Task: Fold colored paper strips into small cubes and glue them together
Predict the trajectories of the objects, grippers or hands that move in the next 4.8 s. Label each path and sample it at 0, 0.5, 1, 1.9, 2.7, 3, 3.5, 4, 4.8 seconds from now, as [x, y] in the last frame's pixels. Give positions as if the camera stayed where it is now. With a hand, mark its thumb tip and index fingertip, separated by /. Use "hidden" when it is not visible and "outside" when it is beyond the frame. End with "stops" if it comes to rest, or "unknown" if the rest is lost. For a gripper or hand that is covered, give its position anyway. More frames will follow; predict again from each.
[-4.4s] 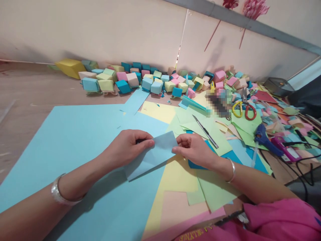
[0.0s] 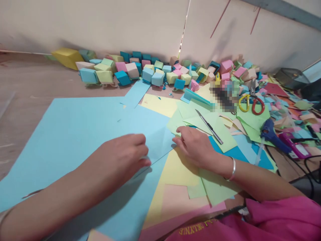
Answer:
small light blue paper square: [156, 145] [158, 139] [155, 134] [152, 128] [166, 115] [165, 121] [152, 124] [158, 130] [158, 136]
left hand: [147, 162]/[138, 166] [144, 144]/[139, 147] [141, 130]/[139, 130] [126, 120]/[135, 127] [144, 120]/[139, 103] [153, 130]/[157, 116] [148, 125]/[143, 107] [144, 127]/[149, 116] [152, 167]/[155, 165]
right hand: [176, 139]/[178, 137] [173, 142]/[176, 122] [177, 138]/[177, 135] [175, 141]/[171, 146] [187, 124]/[189, 125] [185, 126]/[186, 125] [183, 134]/[176, 119] [175, 141]/[175, 146] [167, 147]/[175, 147]

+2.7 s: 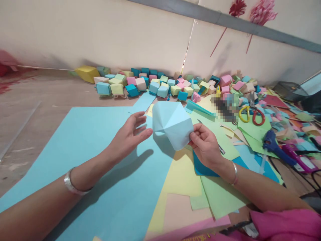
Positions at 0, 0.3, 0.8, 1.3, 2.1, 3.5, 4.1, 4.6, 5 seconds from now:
small light blue paper square: [172, 125] [170, 129] [158, 132] [163, 138] [163, 144] [162, 144] [163, 145] stops
left hand: [151, 129]/[147, 113] [160, 138]/[162, 124] [155, 133]/[151, 116] [150, 134]/[155, 125] [157, 174]/[159, 172] [153, 176]/[163, 170] [161, 181]/[164, 174] [159, 179]/[164, 173] [155, 179]/[161, 174]
right hand: [190, 133]/[192, 134] [188, 135]/[190, 134] [187, 142]/[181, 128] [179, 149]/[179, 154] [171, 155]/[179, 155] [167, 151]/[179, 153] [167, 150]/[178, 150] [174, 154]/[178, 156] [178, 170]/[177, 156]

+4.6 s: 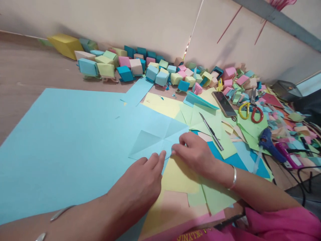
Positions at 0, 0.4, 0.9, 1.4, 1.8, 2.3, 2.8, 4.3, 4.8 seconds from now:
small light blue paper square: [161, 139] [162, 139] [162, 138] [163, 138] [163, 135] [163, 138] [153, 129] [163, 133] [162, 132]
left hand: [154, 175]/[160, 169] [150, 175]/[157, 170] [147, 173]/[157, 170] [152, 172]/[159, 169] [169, 169]/[176, 155] [154, 182]/[148, 195] [139, 151]/[150, 148] [158, 160]/[152, 163] [156, 157]/[150, 165]
right hand: [173, 150]/[177, 151] [176, 167]/[176, 152] [177, 157]/[184, 163] [191, 161]/[184, 146] [189, 159]/[184, 149] [191, 159]/[183, 147] [186, 146]/[179, 141] [172, 144]/[180, 145] [169, 143]/[181, 143]

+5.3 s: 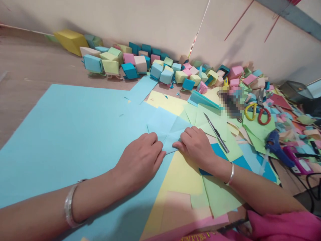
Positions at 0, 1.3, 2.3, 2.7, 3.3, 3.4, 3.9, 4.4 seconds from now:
small light blue paper square: [167, 132] [168, 131] [168, 132] [167, 132] [161, 129] [160, 128] [168, 134] [168, 133]
left hand: [162, 150]/[156, 156] [162, 151]/[167, 145] [162, 154]/[169, 155] [145, 171]/[149, 183] [152, 142]/[148, 145] [153, 140]/[150, 140] [158, 150]/[155, 147] [161, 153]/[155, 159]
right hand: [173, 143]/[184, 145] [188, 140]/[187, 145] [192, 159]/[190, 165] [192, 157]/[191, 165] [190, 143]/[179, 138] [188, 143]/[177, 138] [181, 147]/[179, 151] [178, 144]/[183, 151]

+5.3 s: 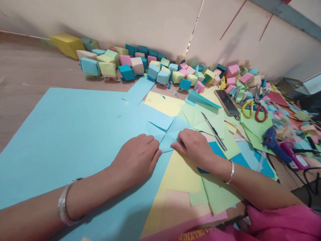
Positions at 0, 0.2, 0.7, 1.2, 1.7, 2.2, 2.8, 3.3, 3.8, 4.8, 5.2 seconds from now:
left hand: [159, 150]/[153, 158] [159, 150]/[152, 157] [159, 151]/[162, 153] [147, 177]/[149, 175] [163, 171]/[158, 166] [167, 164]/[165, 163] [168, 160]/[161, 162] [155, 151]/[156, 157] [155, 142]/[149, 143] [159, 153]/[157, 153] [160, 151]/[157, 153]
right hand: [173, 143]/[182, 145] [173, 142]/[182, 145] [172, 143]/[182, 145] [172, 143]/[181, 145] [167, 148]/[180, 145] [185, 145]/[186, 144] [183, 145]/[187, 144] [197, 126]/[191, 125] [190, 129]/[176, 125] [173, 142]/[185, 145] [171, 142]/[183, 143]

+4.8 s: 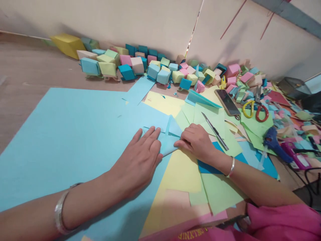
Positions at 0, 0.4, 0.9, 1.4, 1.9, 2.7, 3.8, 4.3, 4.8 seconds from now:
left hand: [159, 153]/[157, 153] [160, 151]/[157, 153] [160, 152]/[157, 153] [160, 152]/[157, 152] [161, 151]/[166, 146] [162, 152]/[165, 148] [161, 153]/[170, 154] [160, 159]/[167, 155] [154, 151]/[161, 150]
right hand: [173, 141]/[185, 145] [171, 142]/[183, 143] [169, 142]/[180, 141] [168, 141]/[180, 139] [168, 140]/[180, 139] [168, 142]/[177, 138] [186, 136]/[182, 137] [186, 137]/[185, 140] [181, 144]/[176, 144]

